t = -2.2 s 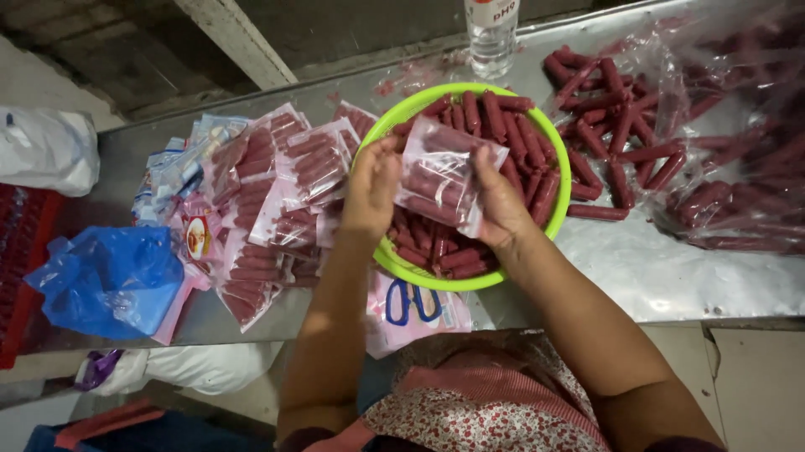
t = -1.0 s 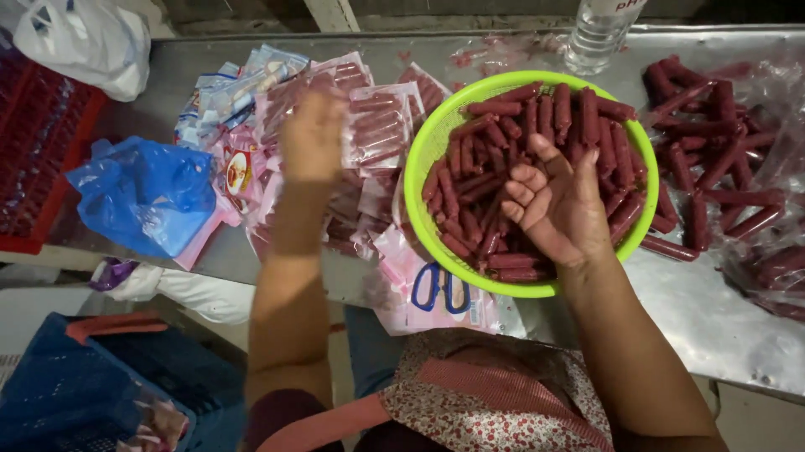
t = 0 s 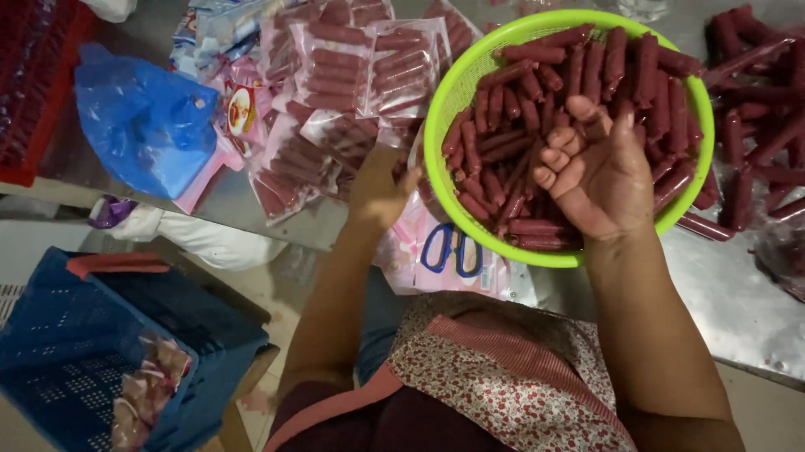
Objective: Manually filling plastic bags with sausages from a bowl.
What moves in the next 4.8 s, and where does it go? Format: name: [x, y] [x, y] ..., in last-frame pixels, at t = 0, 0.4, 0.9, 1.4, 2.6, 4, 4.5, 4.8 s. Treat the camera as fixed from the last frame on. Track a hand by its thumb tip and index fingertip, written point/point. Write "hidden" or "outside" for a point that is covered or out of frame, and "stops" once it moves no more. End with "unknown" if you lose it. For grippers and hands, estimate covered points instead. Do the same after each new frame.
pink plastic sausage bag: hidden [366, 134] [484, 209] [508, 208] [580, 160] [732, 178] [705, 135] [565, 125]
handful of red sausages: hidden hidden hidden hidden hidden [501, 88] [470, 74] [457, 100]
left hand: [417, 166]/[405, 163] [348, 141]/[347, 152] [491, 274]/[483, 265] [499, 297]/[493, 268] [570, 149]/[563, 148] [481, 121]/[491, 111] [480, 106]/[479, 93] [475, 133]/[478, 112]
right hand: [629, 116]/[574, 108] [598, 128]/[547, 113] [561, 116]/[486, 148] [538, 198]/[532, 189] [586, 136]/[581, 139] [792, 154]/outside [746, 121]/[751, 82] [582, 109]/[571, 92]

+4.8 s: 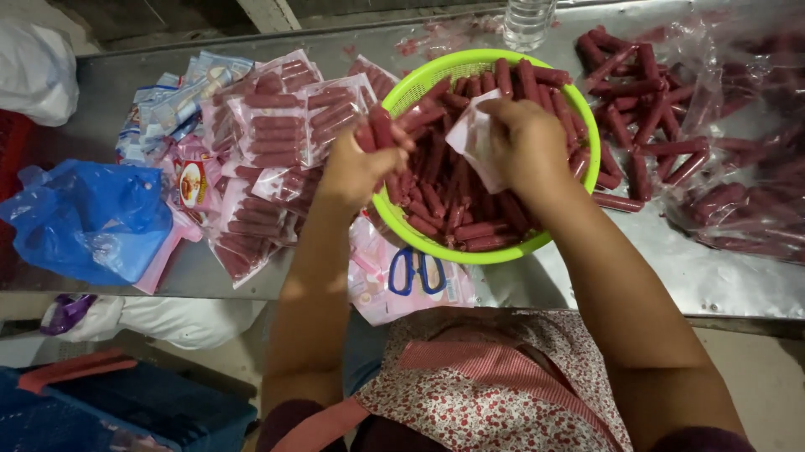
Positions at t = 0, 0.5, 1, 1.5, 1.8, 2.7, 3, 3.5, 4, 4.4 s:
pink plastic sausage bag: [481, 138] [461, 147] [463, 155] [478, 135] [514, 139] [514, 150] [536, 148] [495, 125] [420, 132] [423, 144]
handful of red sausages: [381, 133] [433, 166] [451, 137] [481, 132] [519, 136] [518, 143] hidden hidden hidden hidden
handful of red sausages: hidden hidden hidden hidden hidden [501, 82] [525, 90] hidden hidden hidden
left hand: [403, 157]/[401, 140] [436, 194]/[437, 140] [471, 151]/[456, 139] [445, 93]/[442, 78] [413, 135]/[422, 115] [516, 68]/[515, 65] [541, 129]/[540, 131] [465, 129]/[485, 98] [421, 183]/[413, 104] [400, 201]/[416, 166]
right hand: [491, 123]/[478, 111] [459, 131]/[450, 120] [461, 114]/[448, 123] [501, 95]/[487, 91] [534, 92]/[520, 90] [532, 99]/[526, 109] [549, 98]/[531, 103] [561, 95]/[530, 66] [443, 125]/[432, 122] [452, 134]/[441, 135]

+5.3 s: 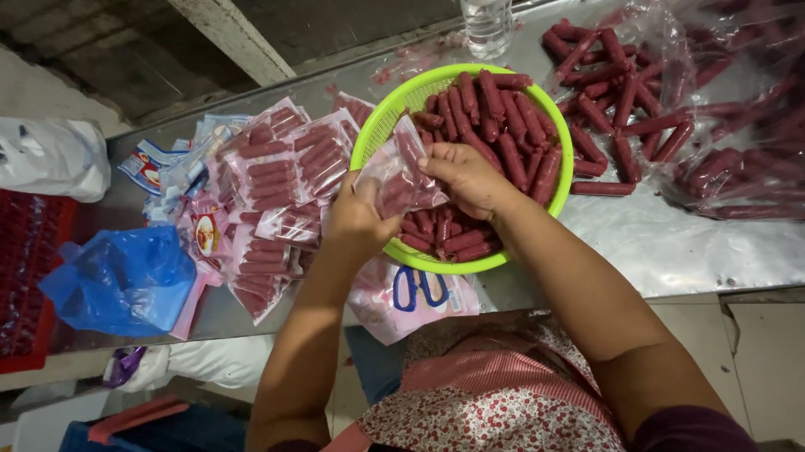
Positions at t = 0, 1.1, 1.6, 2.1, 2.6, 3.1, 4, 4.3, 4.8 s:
pink plastic sausage bag: [400, 176] [413, 163] [428, 160] [435, 147] [438, 148] [363, 136] [290, 154] stops
left hand: [408, 209]/[383, 197] [406, 205]/[384, 153] [392, 150]/[390, 124] [401, 159]/[376, 130] [432, 129]/[398, 118] [314, 108]/[322, 111] [295, 185]/[303, 191] [373, 244]/[353, 228] [321, 233]/[323, 229]
right hand: [416, 162]/[411, 159] [459, 108]/[396, 136] [432, 153]/[423, 136] [448, 135]/[439, 131] [465, 112]/[431, 129] [471, 108]/[436, 123] [456, 124]/[433, 128] [449, 130]/[431, 133] [430, 146]/[418, 143]

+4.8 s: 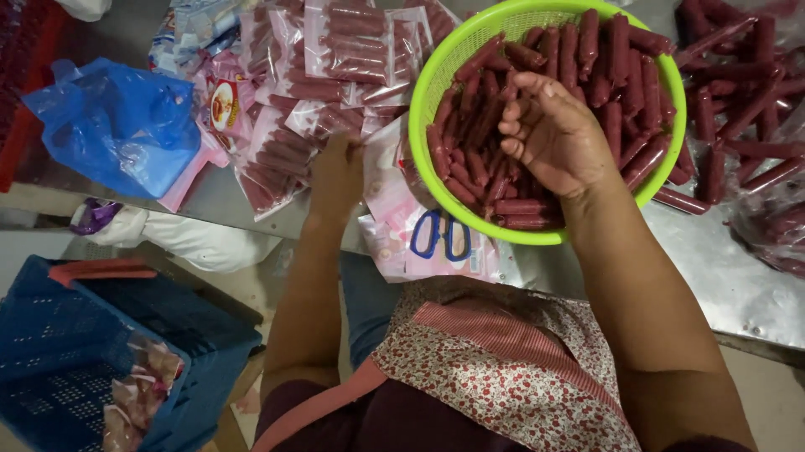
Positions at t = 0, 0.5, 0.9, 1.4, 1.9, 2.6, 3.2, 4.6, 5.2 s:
pink plastic sausage bag: [385, 163] [342, 119] [431, 234] [402, 213] [402, 202] [576, 157] [766, 191] [707, 190] [753, 149]
handful of red sausages: hidden hidden hidden hidden hidden hidden hidden [513, 61] [509, 99]
left hand: [358, 149]/[361, 145] [309, 131]/[312, 113] [394, 210]/[399, 214] [362, 187]/[375, 189] [313, 192]/[332, 173] [529, 161]/[522, 124] [592, 128]/[559, 94] [531, 104]/[517, 19] [521, 130]/[522, 63]
right hand: [538, 89]/[519, 81] [461, 160]/[438, 148] [496, 82]/[407, 129] [441, 203]/[426, 185] [423, 195]/[432, 196] [611, 145]/[633, 138] outside [753, 184]/[762, 180] [803, 145]/outside

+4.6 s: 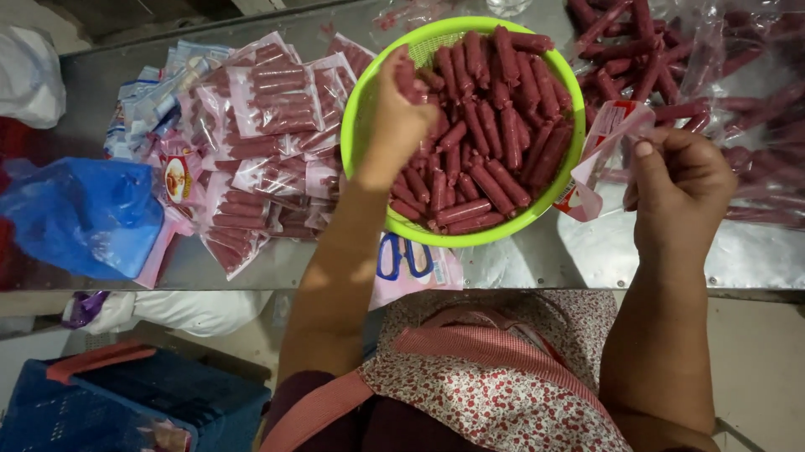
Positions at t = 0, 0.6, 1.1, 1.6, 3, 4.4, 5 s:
pink plastic sausage bag: [608, 158] [623, 115] [415, 123] [381, 115] [414, 138] [446, 114] [449, 113]
handful of red sausages: [409, 83] [419, 116] [372, 174] [369, 170] [418, 128] hidden hidden
left hand: [435, 116]/[403, 47] [434, 141]/[423, 82] [370, 184]/[396, 143] [371, 167]/[389, 134] [420, 139]/[421, 127] [405, 93]/[411, 39] [417, 174]/[423, 135]
right hand: [643, 145]/[648, 139] [663, 103]/[666, 92] [433, 106]/[422, 95] [399, 124]/[389, 119] [421, 104]/[408, 112] [436, 123]/[425, 102] [478, 83]/[428, 90]

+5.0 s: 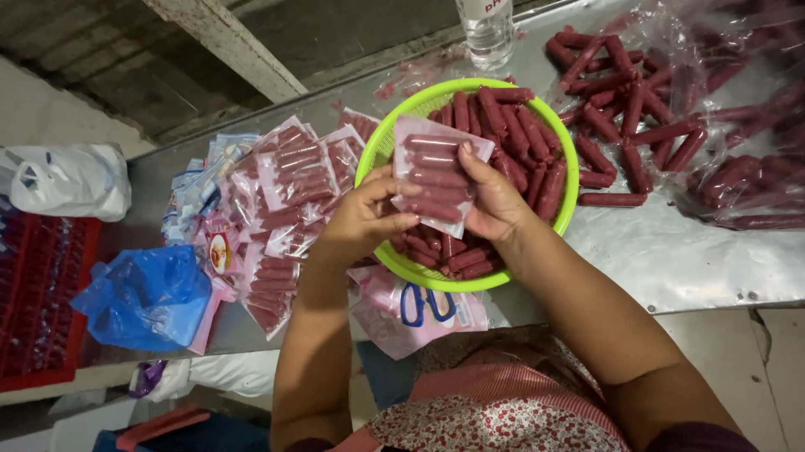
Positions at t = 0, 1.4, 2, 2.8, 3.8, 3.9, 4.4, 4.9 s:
pink plastic sausage bag: [436, 176] [342, 188] [253, 180] [241, 197] stops
pink plastic sausage bag: hidden hidden hidden hidden [317, 237] [326, 236] [396, 223] [398, 200]
pink plastic sausage bag: hidden hidden hidden hidden hidden [328, 277] [340, 251] [332, 278]
left hand: [422, 227]/[424, 192] [308, 158]/[319, 154] [244, 180]/[226, 168] [376, 250]/[364, 235] [296, 256]/[280, 248] [303, 263]/[287, 253] [330, 270]/[312, 261] [320, 266]/[300, 247]
right hand: [465, 141]/[424, 151] [489, 137]/[436, 155] [472, 142]/[441, 157] [456, 158]/[431, 164] [381, 234]/[376, 234] [367, 224]/[364, 239] [389, 204]/[390, 199] [428, 197]/[435, 189]

